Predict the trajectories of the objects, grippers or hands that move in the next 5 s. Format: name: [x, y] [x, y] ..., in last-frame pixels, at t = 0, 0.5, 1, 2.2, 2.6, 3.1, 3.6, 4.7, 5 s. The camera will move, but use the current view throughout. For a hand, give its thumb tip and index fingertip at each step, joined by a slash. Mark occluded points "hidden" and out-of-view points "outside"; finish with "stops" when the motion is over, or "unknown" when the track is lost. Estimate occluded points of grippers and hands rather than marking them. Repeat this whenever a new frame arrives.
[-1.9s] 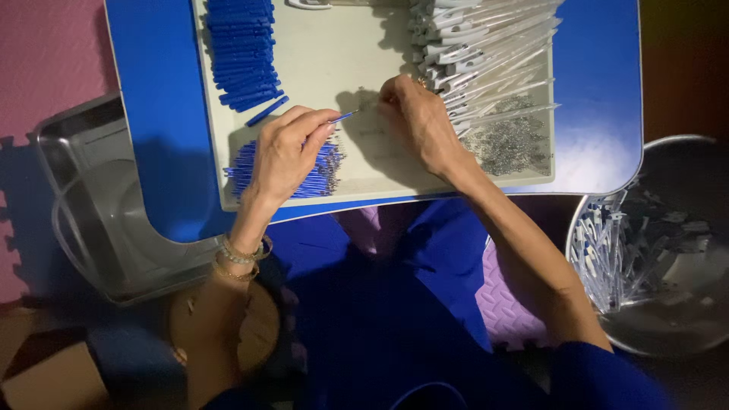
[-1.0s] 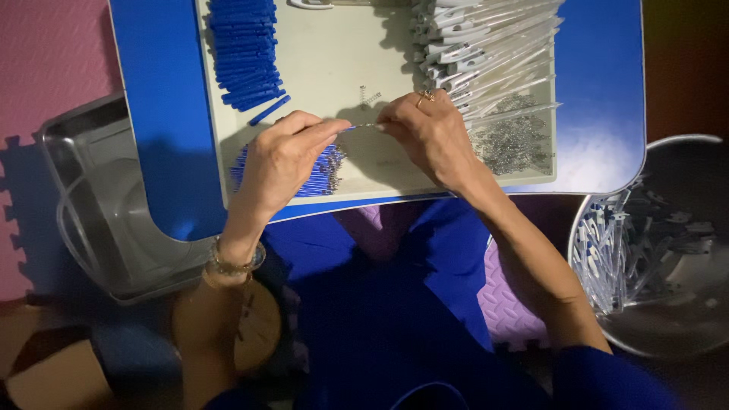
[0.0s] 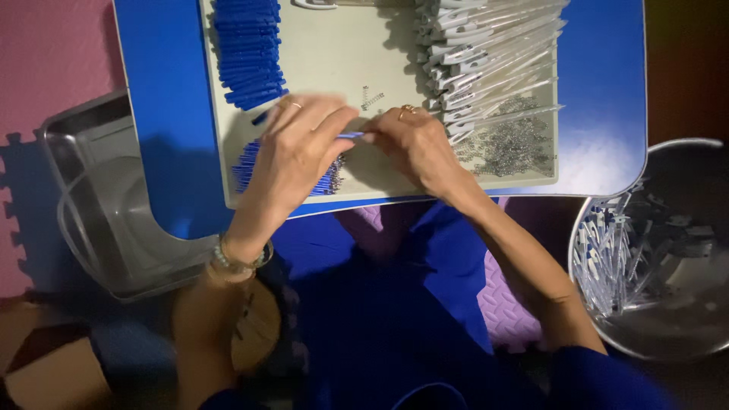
thin blue ink refill: [337, 136] [299, 109] [290, 108] [286, 113] [237, 103] [329, 116] [273, 101] [271, 105] [239, 95]
small metal spring: [366, 136] [357, 124] [350, 132] [344, 136] [351, 137] [360, 138] [357, 140] [317, 138] [293, 122]
left hand: [353, 139]/[354, 111] [295, 103]/[318, 87] [280, 101]/[302, 93] [328, 125]/[311, 109] [269, 104]/[262, 95] [356, 149]/[356, 133] [305, 108]/[312, 101] [302, 121]/[287, 89] [271, 107]/[273, 87]
right hand: [370, 135]/[365, 134] [350, 136]/[357, 112] [357, 142]/[360, 131] [350, 142]/[348, 137] [369, 139]/[362, 134] [365, 147]/[365, 134] [362, 148]/[360, 140] [343, 20]/outside unknown

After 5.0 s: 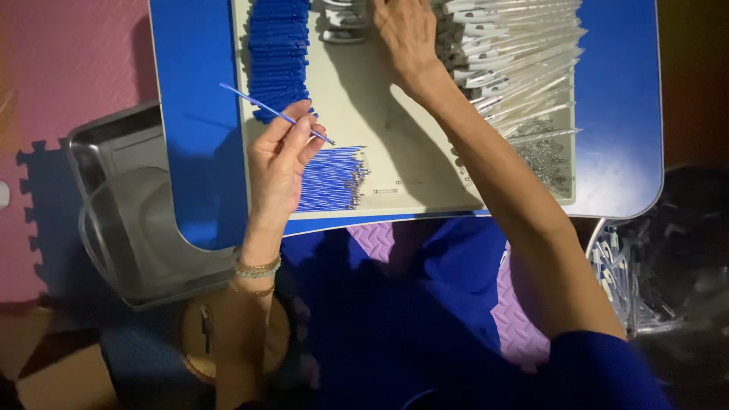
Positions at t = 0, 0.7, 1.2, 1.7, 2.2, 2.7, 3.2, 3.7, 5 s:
thin blue ink refill: [277, 113] [215, 88] [231, 85] hidden hidden hidden hidden hidden hidden
small metal spring: [326, 139] [294, 113] hidden hidden hidden hidden hidden hidden hidden
clear pen barrel with white clip: hidden [343, 128] [331, 135] [286, 126] [280, 134] [336, 147] [341, 156] [344, 156] [356, 160]
blue plastic pen plunger: [297, 129] [297, 129] [303, 125] [308, 122] [314, 118] [386, 98] [385, 116] [389, 137] [400, 133]
left hand: [307, 125]/[308, 106] [264, 98]/[266, 79] [286, 106]/[285, 81] [295, 119]/[281, 96] [283, 124]/[276, 83] [345, 155]/[350, 123] [351, 164]/[358, 138] [355, 163]/[358, 133] [368, 168]/[363, 145]

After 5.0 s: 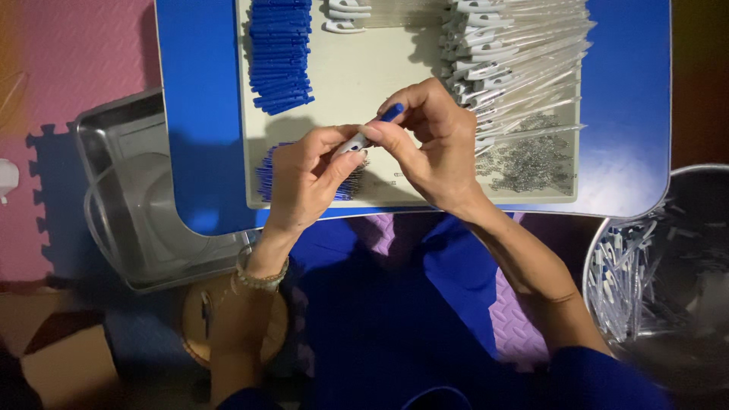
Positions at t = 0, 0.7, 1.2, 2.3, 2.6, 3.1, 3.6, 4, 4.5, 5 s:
clear pen barrel with white clip: [350, 147] [354, 145] [370, 146] [378, 151] [384, 142] [544, 223] hidden hidden hidden hidden
small metal spring: hidden hidden hidden hidden hidden [413, 127] [413, 127] [410, 131] [407, 136] [384, 148]
left hand: [361, 155]/[357, 131] [364, 150]/[362, 126] [379, 159]/[378, 132] [380, 165]/[392, 150] [381, 157]/[393, 131] [462, 198]/[475, 180] [314, 142]/[312, 132] [328, 144]/[327, 138] [334, 143]/[332, 139] [340, 140]/[342, 142]
right hand: [368, 126]/[390, 118] [369, 126]/[393, 104] [385, 131]/[387, 116] [401, 132]/[392, 118] [408, 141]/[397, 106] [595, 203]/[603, 203] [652, 239]/[668, 227] [430, 144]/[427, 137] [413, 137]/[419, 132] [395, 149]/[390, 146]

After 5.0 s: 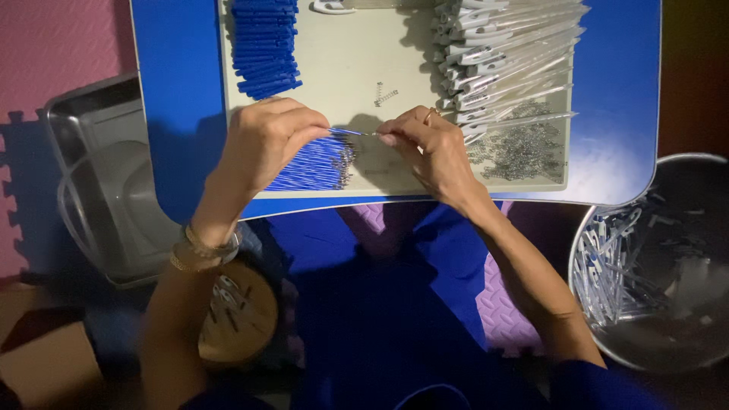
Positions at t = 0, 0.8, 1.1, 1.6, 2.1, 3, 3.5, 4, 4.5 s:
thin blue ink refill: [330, 131] [329, 104] [288, 89] [249, 78] [193, 55] [205, 34] hidden hidden hidden
small metal spring: [376, 134] [355, 128] [321, 116] [298, 102] [272, 79] hidden hidden hidden hidden
clear pen barrel with white clip: hidden hidden hidden [347, 15] [323, 90] [304, 103] [268, 97] [225, 89] [308, 115]
blue plastic pen plunger: hidden hidden hidden hidden hidden hidden hidden [298, 92] [358, 54]
left hand: [329, 126]/[331, 128] [326, 107]/[279, 69] [314, 105]/[319, 89] [268, 81]/[273, 70] [224, 57]/[232, 40] [238, 57]/[246, 35] [261, 86]/[247, 43] [245, 92]/[234, 54] [320, 127]/[317, 89]
right hand: [386, 136]/[381, 133] [360, 136]/[358, 135] [339, 114]/[345, 108] [386, 29]/outside [326, 91]/[329, 80] [305, 110]/[306, 95] [281, 116]/[283, 85] [321, 91]/[312, 79] [336, 83]/[351, 56]

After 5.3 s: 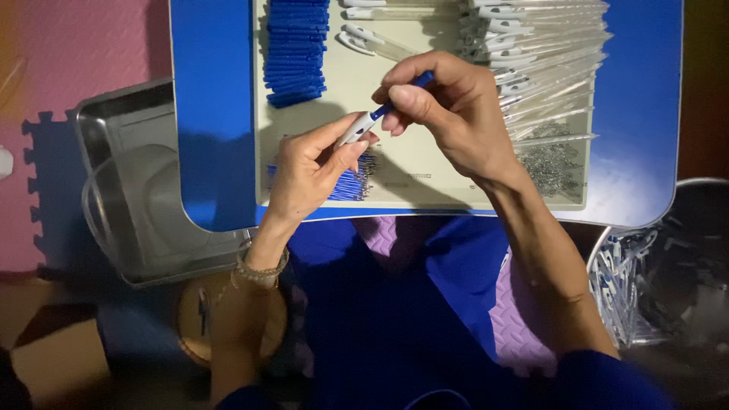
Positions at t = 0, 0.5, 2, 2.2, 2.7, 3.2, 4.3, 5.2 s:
clear pen barrel with white clip: [353, 133] [360, 143] [377, 141] [378, 140] [385, 139] [384, 141] [386, 137] hidden
blue plastic pen plunger: [402, 96] [405, 114] [400, 121] [403, 119] [411, 119] [407, 121] hidden hidden
left hand: [363, 143]/[369, 115] [369, 153]/[376, 124] [376, 157]/[388, 153] [377, 158]/[391, 155] [382, 158]/[396, 144] [383, 158]/[397, 158] [386, 153]/[397, 137] [376, 135]/[382, 118]
right hand: [396, 92]/[388, 85] [393, 120]/[391, 96] [407, 114]/[395, 110] [410, 118]/[396, 109] [413, 111]/[421, 110] [414, 116]/[406, 112] [410, 113]/[401, 106] [701, 253]/[706, 276]

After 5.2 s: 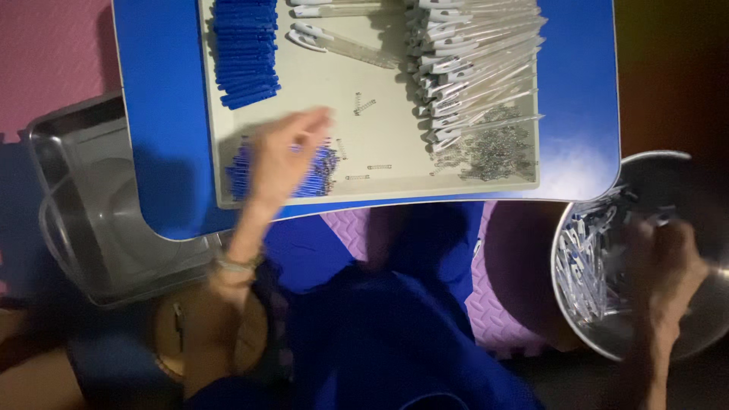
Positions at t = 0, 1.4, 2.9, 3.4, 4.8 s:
thin blue ink refill: hidden [293, 137] [325, 93] [313, 90] [302, 112]
small metal spring: hidden [343, 135] [347, 110] hidden [341, 118]
left hand: [329, 130]/[332, 112] [287, 132]/[288, 132] [333, 104]/[335, 102] [326, 100]/[327, 104] [305, 123]/[301, 101]
right hand: [645, 219]/[653, 240] [354, 133]/[352, 132] [355, 114]/[357, 115] [358, 126]/[361, 114] [351, 125]/[347, 125]

